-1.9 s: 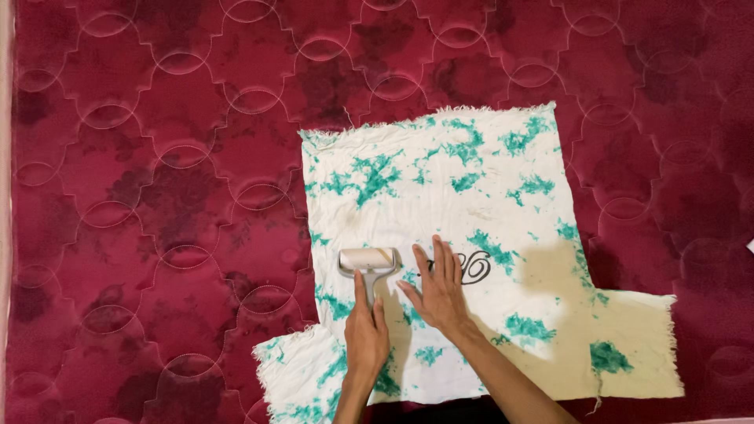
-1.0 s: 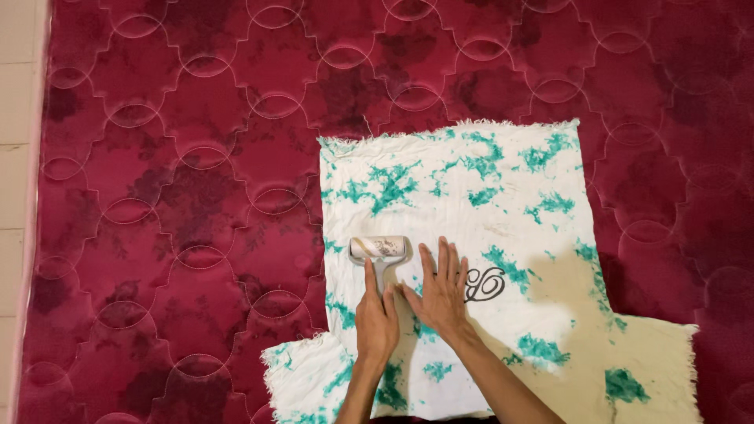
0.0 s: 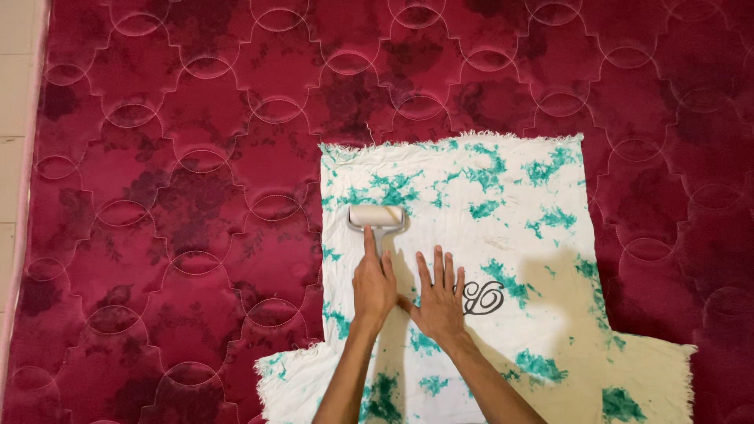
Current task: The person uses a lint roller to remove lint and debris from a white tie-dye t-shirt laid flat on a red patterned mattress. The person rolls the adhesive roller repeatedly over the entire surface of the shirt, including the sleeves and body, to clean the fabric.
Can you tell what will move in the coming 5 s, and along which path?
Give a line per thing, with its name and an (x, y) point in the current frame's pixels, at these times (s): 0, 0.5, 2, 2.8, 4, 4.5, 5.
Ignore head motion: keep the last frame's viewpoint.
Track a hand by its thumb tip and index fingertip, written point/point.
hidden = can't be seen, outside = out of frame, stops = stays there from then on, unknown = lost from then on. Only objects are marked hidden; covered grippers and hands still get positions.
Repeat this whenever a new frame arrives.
lint roller with gray handle: (377, 223) (377, 191) (373, 148) (370, 159) (399, 207) (396, 221) (389, 198)
left hand: (386, 254)/(363, 227) (385, 218)/(363, 192) (379, 175)/(360, 146) (378, 180)/(358, 157) (397, 247)/(365, 219) (386, 273)/(383, 247) (354, 193)/(363, 162)
right hand: (399, 299)/(422, 254) (394, 299)/(422, 255) (395, 298)/(425, 256) (398, 297)/(427, 255) (416, 264)/(416, 252) (394, 258)/(401, 247) (396, 225)/(402, 208)

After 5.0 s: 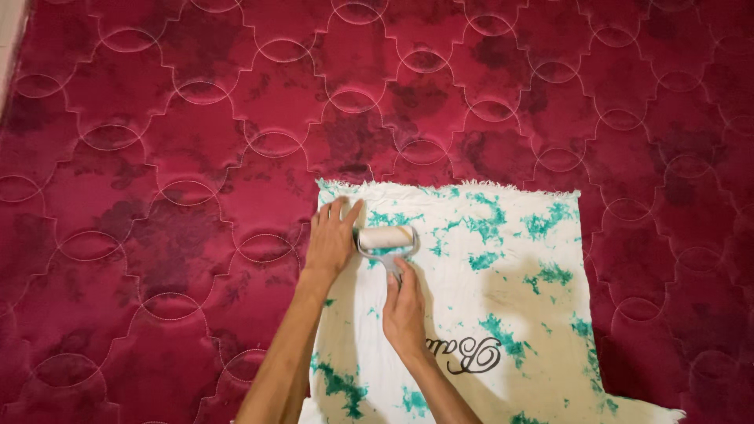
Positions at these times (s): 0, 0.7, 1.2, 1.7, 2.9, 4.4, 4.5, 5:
lint roller with gray handle: (386, 245) (387, 214) (387, 208) (385, 211) (351, 188) (366, 201) (370, 220) (351, 184)
left hand: (345, 233)/(358, 201) (348, 220)/(350, 186) (351, 224)/(348, 189) (350, 217)/(341, 189) (336, 243)/(320, 213) (330, 253)/(322, 227) (329, 252)/(321, 226) unknown
right hand: (392, 275)/(398, 256) (387, 250)/(399, 223) (385, 244)/(396, 218) (405, 245)/(402, 217) (369, 217)/(362, 192) (383, 235)/(381, 208) (384, 253)/(382, 228) (358, 216)/(357, 191)

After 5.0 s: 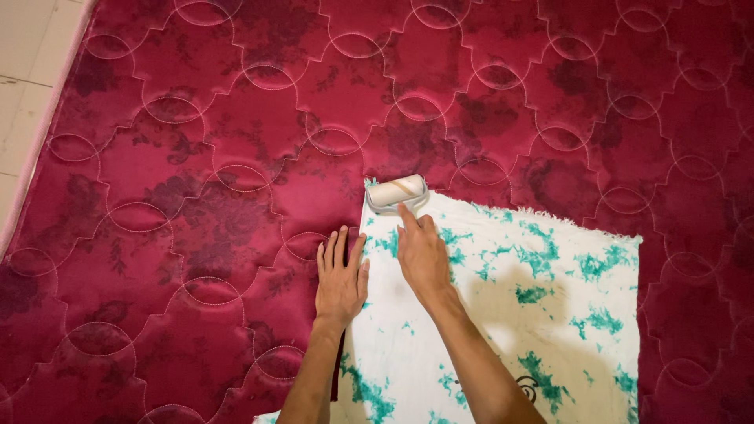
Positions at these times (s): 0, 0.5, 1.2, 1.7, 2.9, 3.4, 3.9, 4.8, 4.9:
lint roller with gray handle: (397, 197) (393, 188) (412, 245) (393, 192) (411, 249) (387, 222) (373, 205) (419, 267) (401, 255)
right hand: (400, 231)/(403, 205) (396, 222)/(397, 196) (417, 284)/(418, 256) (396, 227)/(399, 201) (433, 281)/(431, 260) (407, 251)/(403, 228) (390, 234)/(389, 210) (445, 292)/(444, 266) (428, 277)/(426, 253)

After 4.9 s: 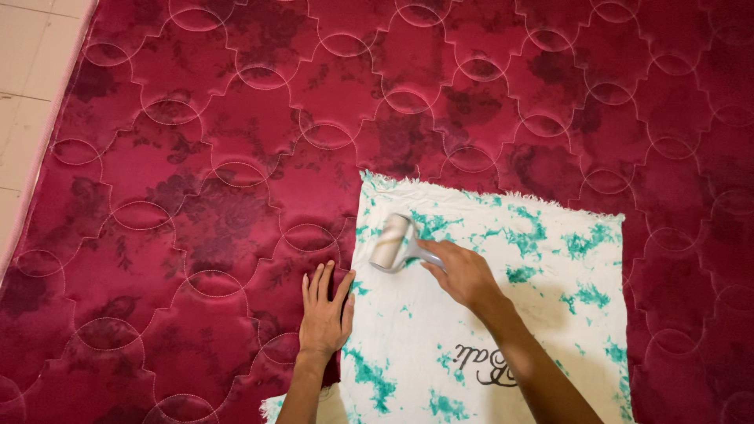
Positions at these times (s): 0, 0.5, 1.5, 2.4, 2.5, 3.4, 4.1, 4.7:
lint roller with gray handle: (397, 244) (400, 245) (361, 234) (414, 262) (392, 257) (372, 251) (356, 242) (404, 252)
left hand: (351, 299)/(351, 270) (352, 299)/(351, 271) (352, 297)/(350, 271) (351, 295)/(350, 268) (352, 296)/(346, 267) (355, 300)/(335, 265) (354, 319)/(321, 285) (347, 326)/(345, 297)
right hand: (424, 263)/(421, 241) (430, 263)/(423, 241) (389, 253)/(384, 232) (449, 280)/(440, 259) (428, 275)/(419, 253) (404, 268)/(395, 245) (385, 257)/(380, 236) (442, 274)/(435, 248)

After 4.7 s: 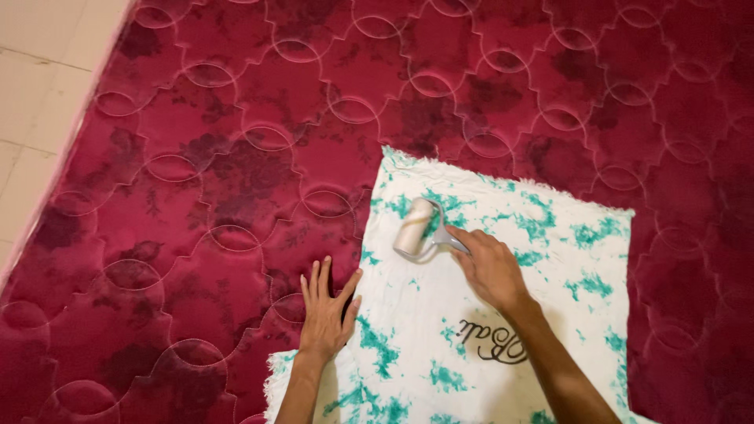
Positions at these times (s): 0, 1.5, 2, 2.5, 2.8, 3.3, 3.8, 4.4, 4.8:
lint roller with gray handle: (421, 230) (395, 238) (375, 231) (371, 230) (413, 242) (422, 246) (459, 275) (420, 279) (401, 274)
left hand: (358, 298)/(359, 270) (356, 296)/(356, 268) (358, 297)/(350, 267) (358, 298)/(348, 267) (357, 296)/(348, 265) (356, 296)/(347, 266) (364, 328)/(358, 296) stops
right hand: (455, 254)/(450, 228) (425, 253)/(415, 232) (403, 246)/(397, 224) (400, 246)/(394, 224) (443, 260)/(435, 238) (454, 268)/(446, 243) (498, 294)/(487, 268) (448, 295)/(440, 271) (430, 289)/(423, 264)

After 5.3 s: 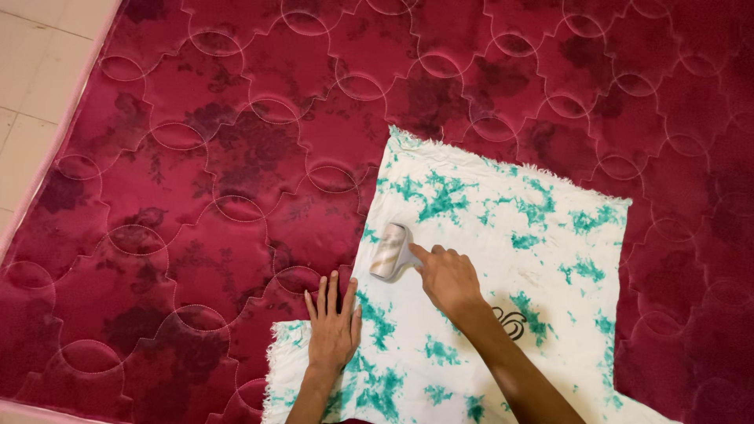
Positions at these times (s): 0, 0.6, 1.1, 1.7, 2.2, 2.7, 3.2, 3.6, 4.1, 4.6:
lint roller with gray handle: (394, 252) (376, 247) (402, 255) (430, 263) (427, 262) (436, 290) (407, 279) (386, 269) (381, 269) (377, 265)
left hand: (358, 309)/(351, 278) (357, 310)/(350, 279) (357, 308)/(351, 278) (357, 307)/(353, 277) (355, 307)/(351, 276) (366, 323)/(351, 285) (363, 339)/(341, 298) unknown
right hand: (419, 267)/(413, 245) (400, 261)/(394, 239) (428, 270)/(421, 247) (454, 276)/(447, 253) (455, 278)/(448, 253) (465, 309)/(457, 284) (433, 292)/(427, 269) (412, 284)/(407, 261) (408, 278)/(400, 260) (401, 280)/(396, 255)

